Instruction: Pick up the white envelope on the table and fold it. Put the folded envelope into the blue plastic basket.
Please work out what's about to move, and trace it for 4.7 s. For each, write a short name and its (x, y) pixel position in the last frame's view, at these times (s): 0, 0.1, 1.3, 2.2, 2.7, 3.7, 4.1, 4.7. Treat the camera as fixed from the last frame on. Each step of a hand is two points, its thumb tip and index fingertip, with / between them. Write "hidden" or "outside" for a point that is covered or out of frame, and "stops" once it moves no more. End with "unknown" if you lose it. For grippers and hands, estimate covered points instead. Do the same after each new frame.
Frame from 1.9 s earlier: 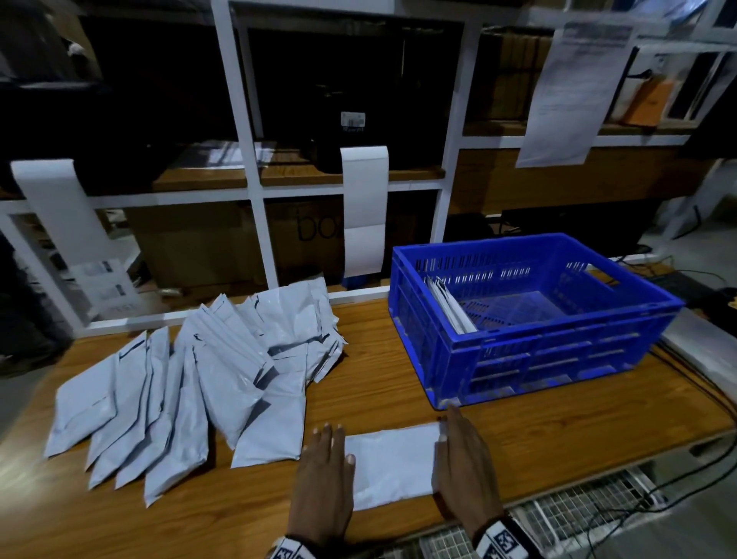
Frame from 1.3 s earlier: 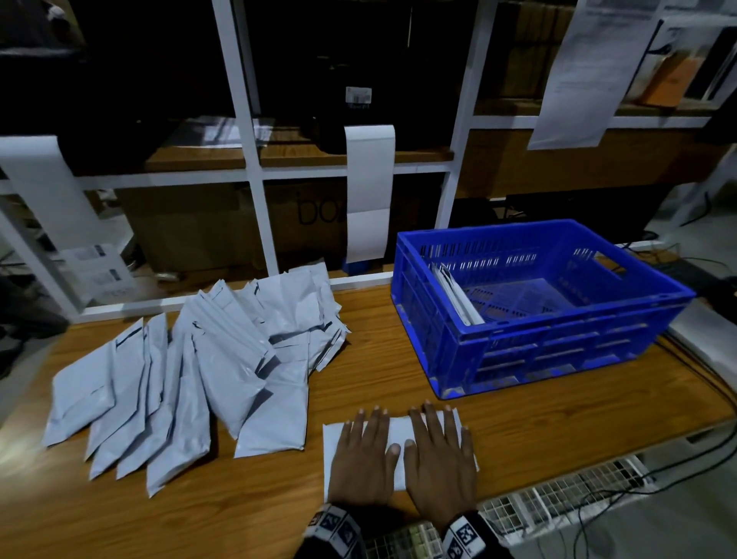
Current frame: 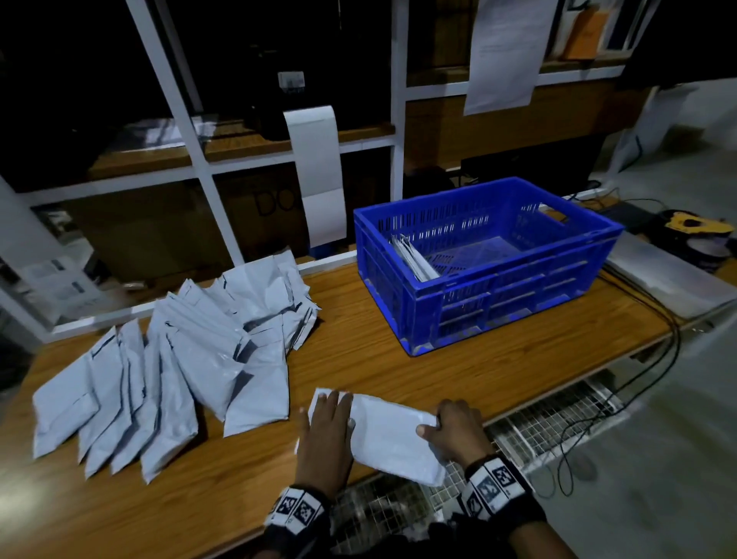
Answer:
white envelope: (380, 435) (387, 432) (513, 194) (449, 224) (452, 224) (437, 257) (431, 268) (432, 267)
left hand: (349, 440)/(350, 406) (365, 416)/(364, 390) (434, 257)/(424, 237) (417, 244)/(396, 220) (413, 257)/(391, 222) (411, 259)/(394, 223) stops
right hand: (415, 427)/(435, 424) (422, 429)/(444, 424) (530, 245)/(552, 253) (466, 234)/(468, 226) (477, 230)/(480, 224) unknown

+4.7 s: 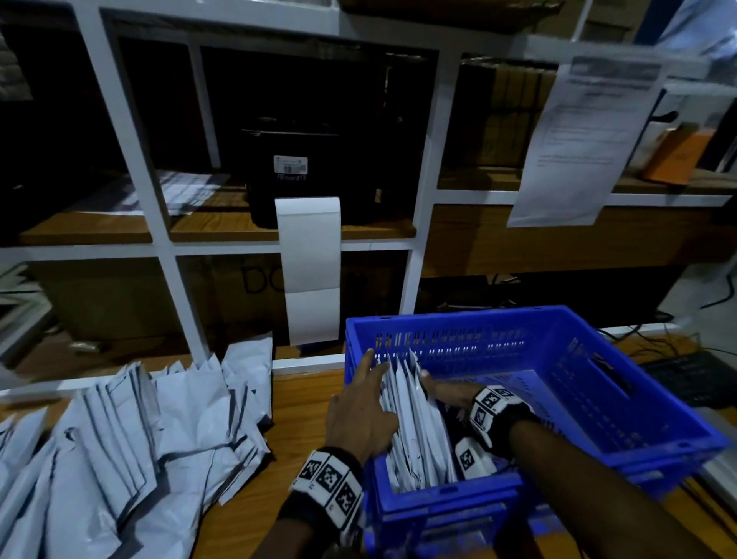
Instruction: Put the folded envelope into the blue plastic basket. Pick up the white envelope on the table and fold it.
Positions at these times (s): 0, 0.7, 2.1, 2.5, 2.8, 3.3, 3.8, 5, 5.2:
white envelope: (167, 513) (167, 513) (167, 513) (175, 542) outside outside outside outside outside
left hand: (392, 421)/(392, 363) (388, 410)/(390, 365) outside outside outside outside outside outside outside
right hand: (421, 376)/(426, 385) (449, 309)/(454, 314) (189, 554)/(198, 549) outside/(187, 553) outside outside outside outside outside

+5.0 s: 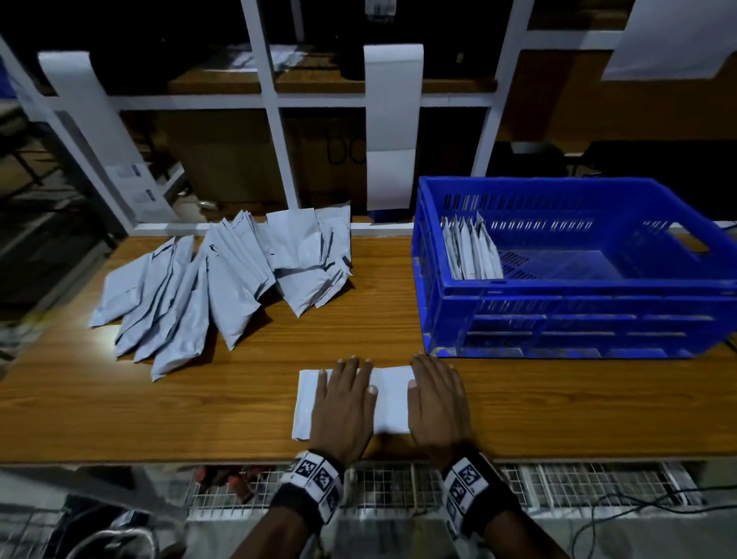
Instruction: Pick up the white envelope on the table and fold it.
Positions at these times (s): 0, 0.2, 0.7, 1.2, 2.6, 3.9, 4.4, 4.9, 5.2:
white envelope: (368, 402) (366, 405) (366, 403) (367, 401) (360, 402) (362, 415) (353, 414) (355, 413) (372, 416)
left hand: (371, 386)/(369, 366) (395, 397)/(394, 374) (387, 399)/(385, 376) (326, 391)/(328, 361) (328, 392)/(330, 361) (325, 404)/(326, 397) (324, 409)/(328, 374) (322, 410)/(329, 371) (347, 381)/(344, 362)
right hand: (416, 380)/(416, 364) (416, 391)/(416, 371) (414, 393)/(417, 367) (411, 391)/(417, 365) (377, 398)/(393, 367) (359, 396)/(381, 366) (387, 413)/(407, 379) (406, 389)/(415, 370) (386, 404)/(397, 373)

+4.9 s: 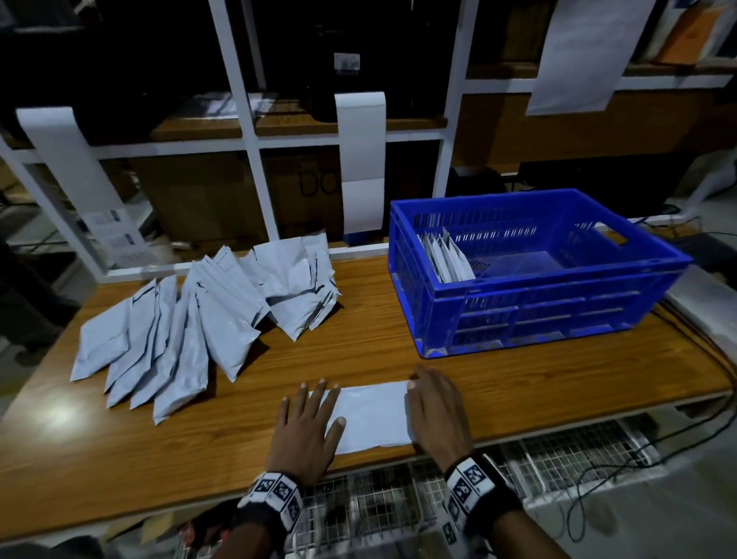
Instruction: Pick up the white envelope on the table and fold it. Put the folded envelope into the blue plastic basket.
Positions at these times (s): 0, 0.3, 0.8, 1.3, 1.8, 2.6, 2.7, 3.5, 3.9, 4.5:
white envelope: (371, 416) (384, 416) (396, 414) (397, 422) (399, 385) (408, 381) (412, 380) (529, 355) (551, 304) (528, 223)
left hand: (340, 418)/(337, 384) (359, 387)/(350, 373) (380, 404)/(375, 381) (386, 412)/(375, 378) (381, 387)/(373, 386) (385, 384)/(385, 380) (385, 373)/(387, 363) (449, 346)/(434, 312) (466, 285)/(454, 256) (441, 246)/(436, 238)
right hand: (415, 385)/(416, 370) (398, 403)/(399, 376) (431, 395)/(431, 378) (425, 410)/(431, 381) (442, 385)/(447, 380) (443, 394)/(443, 385) (452, 390)/(450, 385) (550, 335)/(549, 342) (578, 266)/(572, 263) (536, 180)/(533, 183)

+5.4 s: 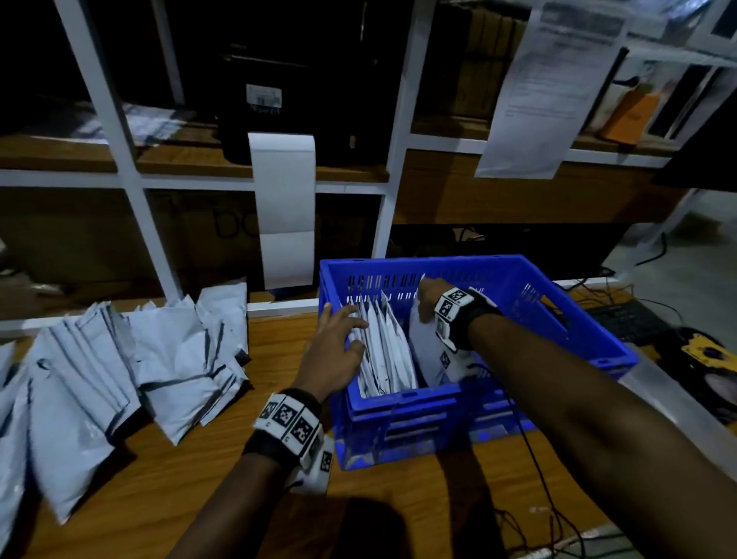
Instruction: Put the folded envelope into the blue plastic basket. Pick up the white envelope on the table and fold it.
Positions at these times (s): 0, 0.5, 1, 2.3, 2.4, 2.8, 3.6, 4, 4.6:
white envelope: (428, 337) (404, 342) (405, 344) (401, 351) (401, 351) (401, 351) hidden hidden hidden
white envelope: (63, 444) (63, 444) (63, 444) (63, 444) (63, 444) (63, 444) (55, 445) (127, 498) outside
left hand: (358, 339)/(369, 325) (359, 341)/(370, 326) (358, 343)/(371, 328) (204, 514)/(191, 463) (171, 529)/(158, 478) (44, 538)/(33, 493) (34, 546)/(25, 480) (47, 543)/(51, 475) outside/(206, 543)
right hand: (426, 310)/(427, 295) (400, 338)/(411, 336) (401, 317)/(400, 314) (332, 479)/(327, 423) (307, 493)/(301, 436) (195, 501)/(188, 453) (86, 468)/(80, 460) (178, 489)/(169, 484) outside/(307, 532)

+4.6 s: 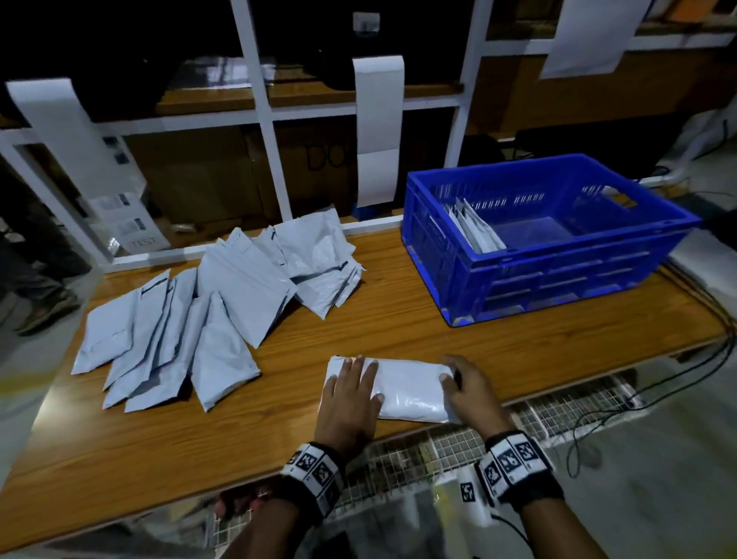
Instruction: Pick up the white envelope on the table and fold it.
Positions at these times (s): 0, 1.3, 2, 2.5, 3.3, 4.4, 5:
white envelope: (391, 390) (395, 384) (394, 384) (396, 381) (392, 360) (386, 367) (384, 365)
left hand: (377, 394)/(373, 365) (400, 383)/(396, 358) (402, 382)/(397, 360) (397, 393)/(390, 368) (395, 371)/(386, 350) (382, 377)/(363, 357) (371, 361)/(355, 344)
right hand: (444, 374)/(439, 357) (427, 371)/(423, 349) (423, 372)/(417, 352) (425, 375)/(415, 356) (409, 365)/(408, 336) (400, 373)/(389, 345) (397, 366)/(388, 344)

